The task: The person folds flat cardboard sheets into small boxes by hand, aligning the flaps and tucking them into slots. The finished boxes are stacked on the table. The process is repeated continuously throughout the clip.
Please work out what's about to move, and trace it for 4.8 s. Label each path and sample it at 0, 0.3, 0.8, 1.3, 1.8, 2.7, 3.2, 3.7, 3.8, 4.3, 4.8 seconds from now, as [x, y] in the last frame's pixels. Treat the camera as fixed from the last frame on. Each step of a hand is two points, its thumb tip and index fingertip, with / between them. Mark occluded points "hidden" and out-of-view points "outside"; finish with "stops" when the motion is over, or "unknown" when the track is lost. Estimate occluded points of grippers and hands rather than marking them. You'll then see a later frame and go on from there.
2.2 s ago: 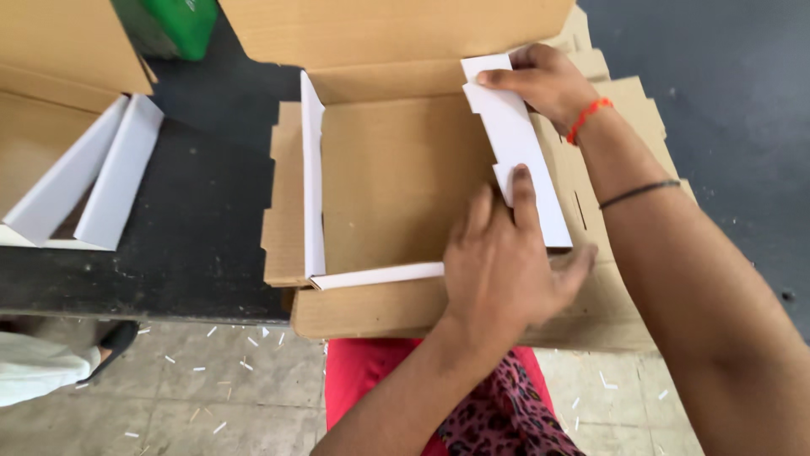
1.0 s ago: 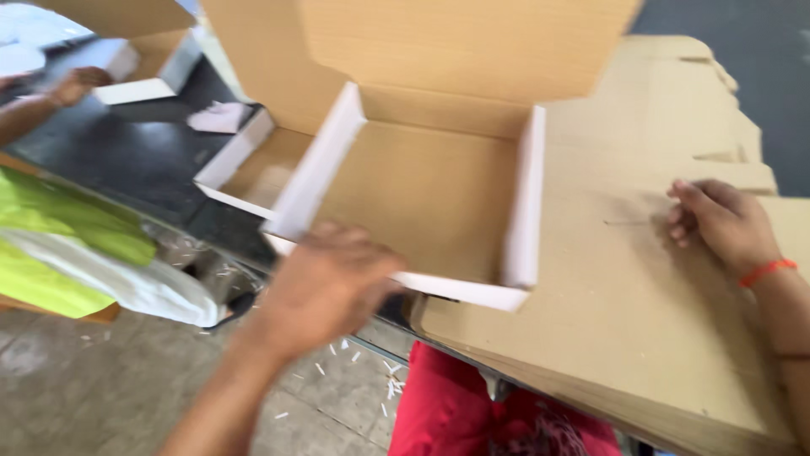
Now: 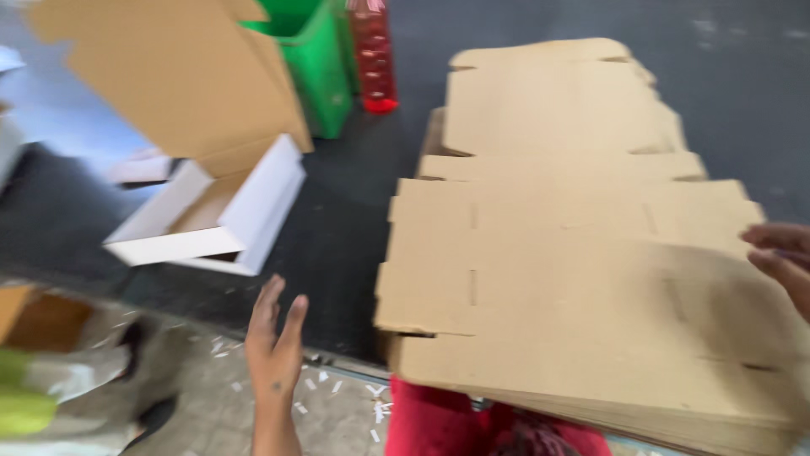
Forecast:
white and brown cardboard box: [563, 234] [568, 247] [607, 212] [598, 205] [594, 268] [539, 254] [535, 280] [538, 275] [542, 278] [556, 276] [567, 268]
left hand: [298, 298]/[273, 279] [405, 288]/[376, 260] [364, 302]/[365, 268] [346, 297]/[346, 274] [448, 289]/[422, 244] [466, 296]/[442, 255] [429, 343]/[420, 297] [431, 345]/[424, 300] [431, 343]/[424, 301] [436, 312]/[430, 282] [467, 339]/[475, 281]
right hand: [747, 248]/[746, 237] [793, 307]/[809, 299] outside outside [778, 322]/[777, 282] [560, 358]/[551, 337] [463, 180]/[458, 190] [474, 165]/[478, 185] [478, 169]/[486, 190] [469, 210]/[485, 208] [493, 246]/[483, 237]

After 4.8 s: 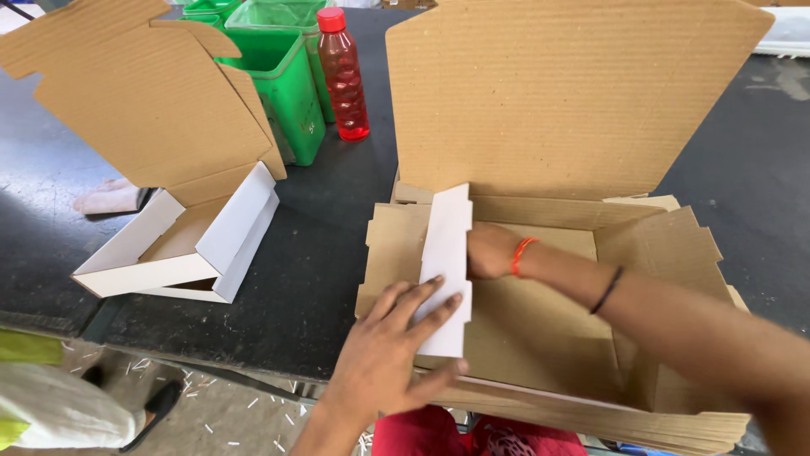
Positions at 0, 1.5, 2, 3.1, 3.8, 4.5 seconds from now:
white and brown cardboard box: [538, 279] [512, 277] [496, 263] [487, 258] [484, 260] [254, 165]
left hand: [448, 354]/[452, 296] [430, 281]/[410, 243] [602, 377]/[553, 358] [623, 355]/[589, 319] [615, 362]/[591, 294] [283, 267]/[294, 240]
right hand: [469, 263]/[459, 255] [607, 239]/[605, 236] [569, 256]/[568, 231] [606, 160]/[575, 164] [571, 214]/[581, 212] [586, 199]/[589, 210]

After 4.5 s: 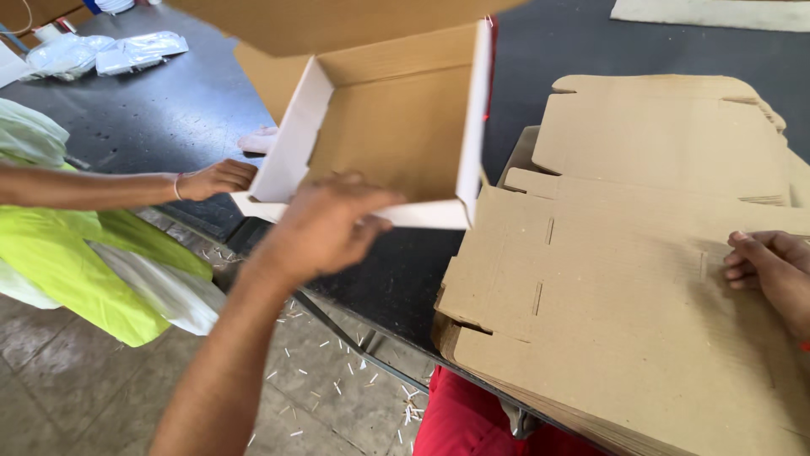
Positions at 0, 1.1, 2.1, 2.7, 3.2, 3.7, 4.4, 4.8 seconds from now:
white and brown cardboard box: [386, 127] [320, 164] [316, 170] stops
white and brown cardboard box: [645, 247] [645, 247] [645, 247] [615, 279] [638, 268] [675, 240] [623, 300] [648, 315]
left hand: [387, 226]/[402, 204] [336, 191]/[339, 172] [344, 285]/[346, 256] [464, 294]/[431, 263] [436, 280]/[446, 266] [410, 297]/[424, 284] [559, 297]/[537, 246] [614, 344]/[591, 270]
right hand: [738, 235]/[738, 250] [730, 244]/[731, 257] [741, 260]/[732, 261] outside outside outside [739, 372]/[757, 304] [755, 348]/[772, 294]

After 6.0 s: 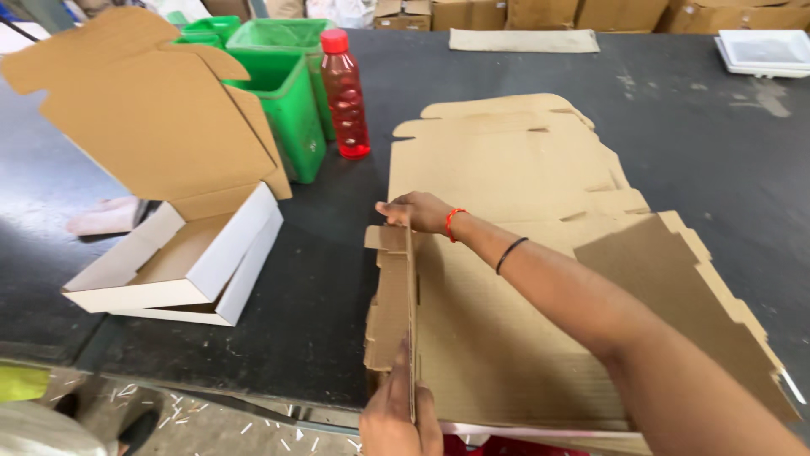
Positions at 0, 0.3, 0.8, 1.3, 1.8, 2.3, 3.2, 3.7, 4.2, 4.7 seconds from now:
white and brown cardboard box: [513, 298] [516, 295] [514, 295] [519, 304] [477, 288] [472, 280] [466, 268] [464, 262] [453, 257] [460, 253]
left hand: [414, 385]/[403, 335] [411, 388]/[398, 340] [416, 355]/[406, 303] [452, 326]/[437, 287] [415, 236]/[402, 213] [401, 272]/[391, 244] [582, 396]/[538, 360] [586, 367]/[560, 340] [592, 323]/[526, 262] [575, 335]/[551, 284]
right hand: [383, 203]/[392, 218] [415, 197]/[417, 208] [423, 269]/[433, 262] [479, 278]/[473, 277] [522, 259]/[517, 259] [562, 236]/[557, 233] [622, 220]/[635, 190] [595, 180]/[561, 187] [529, 195]/[538, 194] [543, 216]/[548, 211]

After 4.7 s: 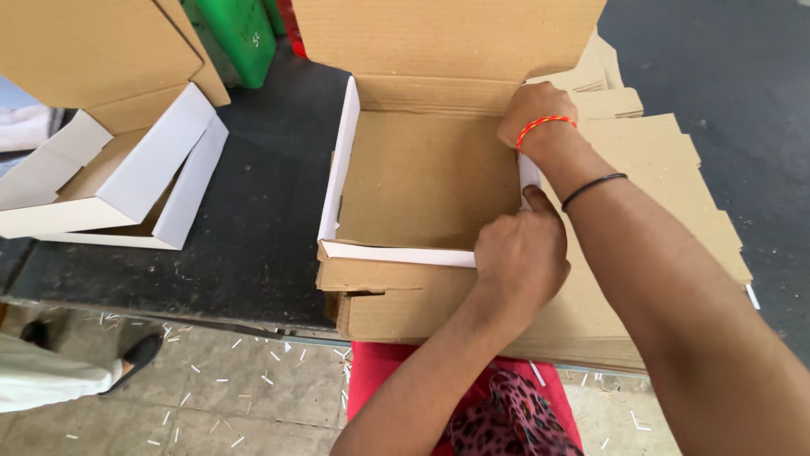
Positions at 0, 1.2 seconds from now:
white and brown cardboard box: [433, 171] [96, 145]
left hand: [541, 252]/[522, 199] [126, 226]/[128, 186]
right hand: [523, 126]/[528, 121] [547, 120]/[538, 139]

